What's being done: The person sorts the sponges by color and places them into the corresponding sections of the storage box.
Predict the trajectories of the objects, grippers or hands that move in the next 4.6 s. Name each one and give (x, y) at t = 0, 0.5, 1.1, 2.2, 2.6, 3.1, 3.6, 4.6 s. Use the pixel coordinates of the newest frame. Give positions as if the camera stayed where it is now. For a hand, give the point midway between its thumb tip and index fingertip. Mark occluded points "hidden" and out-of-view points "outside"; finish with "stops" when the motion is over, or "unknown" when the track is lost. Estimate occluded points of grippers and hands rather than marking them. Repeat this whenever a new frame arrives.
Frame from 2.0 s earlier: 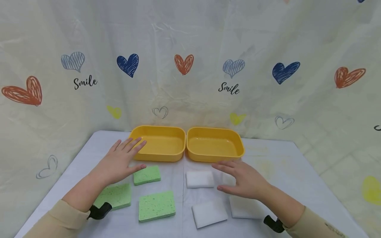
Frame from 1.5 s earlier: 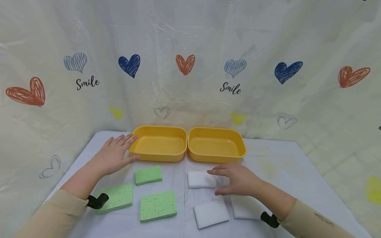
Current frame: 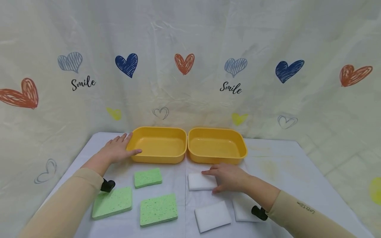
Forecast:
white rectangular sponge: (202, 181) (202, 181) (203, 177) (186, 153) (169, 146) (155, 146) (149, 147) (148, 146)
right hand: (212, 185) (211, 185) (213, 181) (197, 156) (180, 149) (164, 147) (158, 149) (161, 144)

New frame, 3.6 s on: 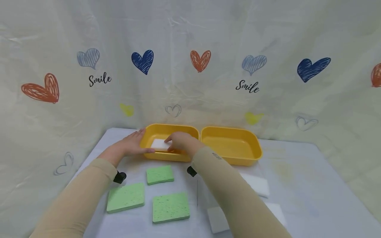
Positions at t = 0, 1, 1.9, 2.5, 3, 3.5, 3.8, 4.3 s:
white rectangular sponge: (255, 184) (255, 184) (255, 184) (255, 184) (255, 184) (255, 184) (261, 189) (263, 182)
right hand: (171, 147) (174, 142) (209, 152) (248, 174) (262, 186) (263, 190) (263, 188) (264, 183)

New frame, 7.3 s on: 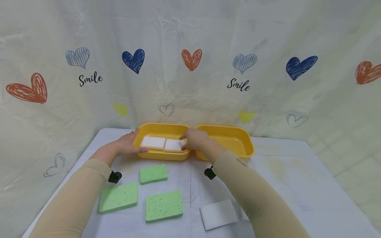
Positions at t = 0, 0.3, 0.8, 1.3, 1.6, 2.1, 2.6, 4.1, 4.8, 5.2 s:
white rectangular sponge: (218, 214) (218, 214) (218, 214) (218, 214) (218, 214) (218, 214) (218, 215) (192, 147) (164, 134) (155, 136)
right hand: (185, 145) (186, 144) (197, 147) (213, 169) (221, 187) (227, 210) (229, 216) (202, 151) (173, 136) (163, 138)

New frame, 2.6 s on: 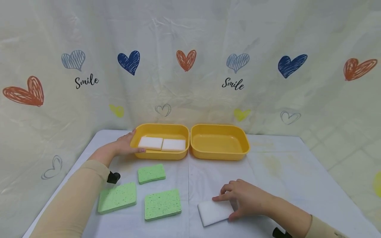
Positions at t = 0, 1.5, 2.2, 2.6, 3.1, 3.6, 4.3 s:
white rectangular sponge: (215, 211) (189, 146) (161, 133) (152, 136) stops
right hand: (226, 211) (199, 149) (169, 136) (160, 138) (156, 139) (160, 137) (177, 137)

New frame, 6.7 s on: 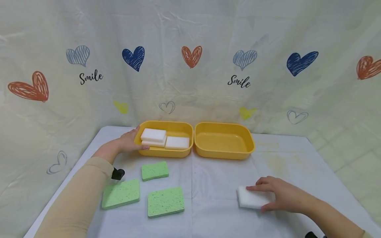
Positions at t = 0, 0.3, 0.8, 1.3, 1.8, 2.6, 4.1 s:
white rectangular sponge: (256, 198) (250, 189) (235, 164) (216, 149) (197, 142) (176, 135) (178, 139)
right hand: (258, 201) (254, 191) (239, 168) (220, 153) (200, 145) (180, 138) (192, 132)

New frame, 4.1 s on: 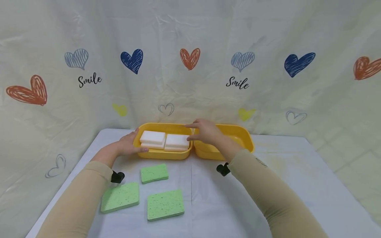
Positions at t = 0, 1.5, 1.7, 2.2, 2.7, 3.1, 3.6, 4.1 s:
right hand: (191, 134) (250, 142) stops

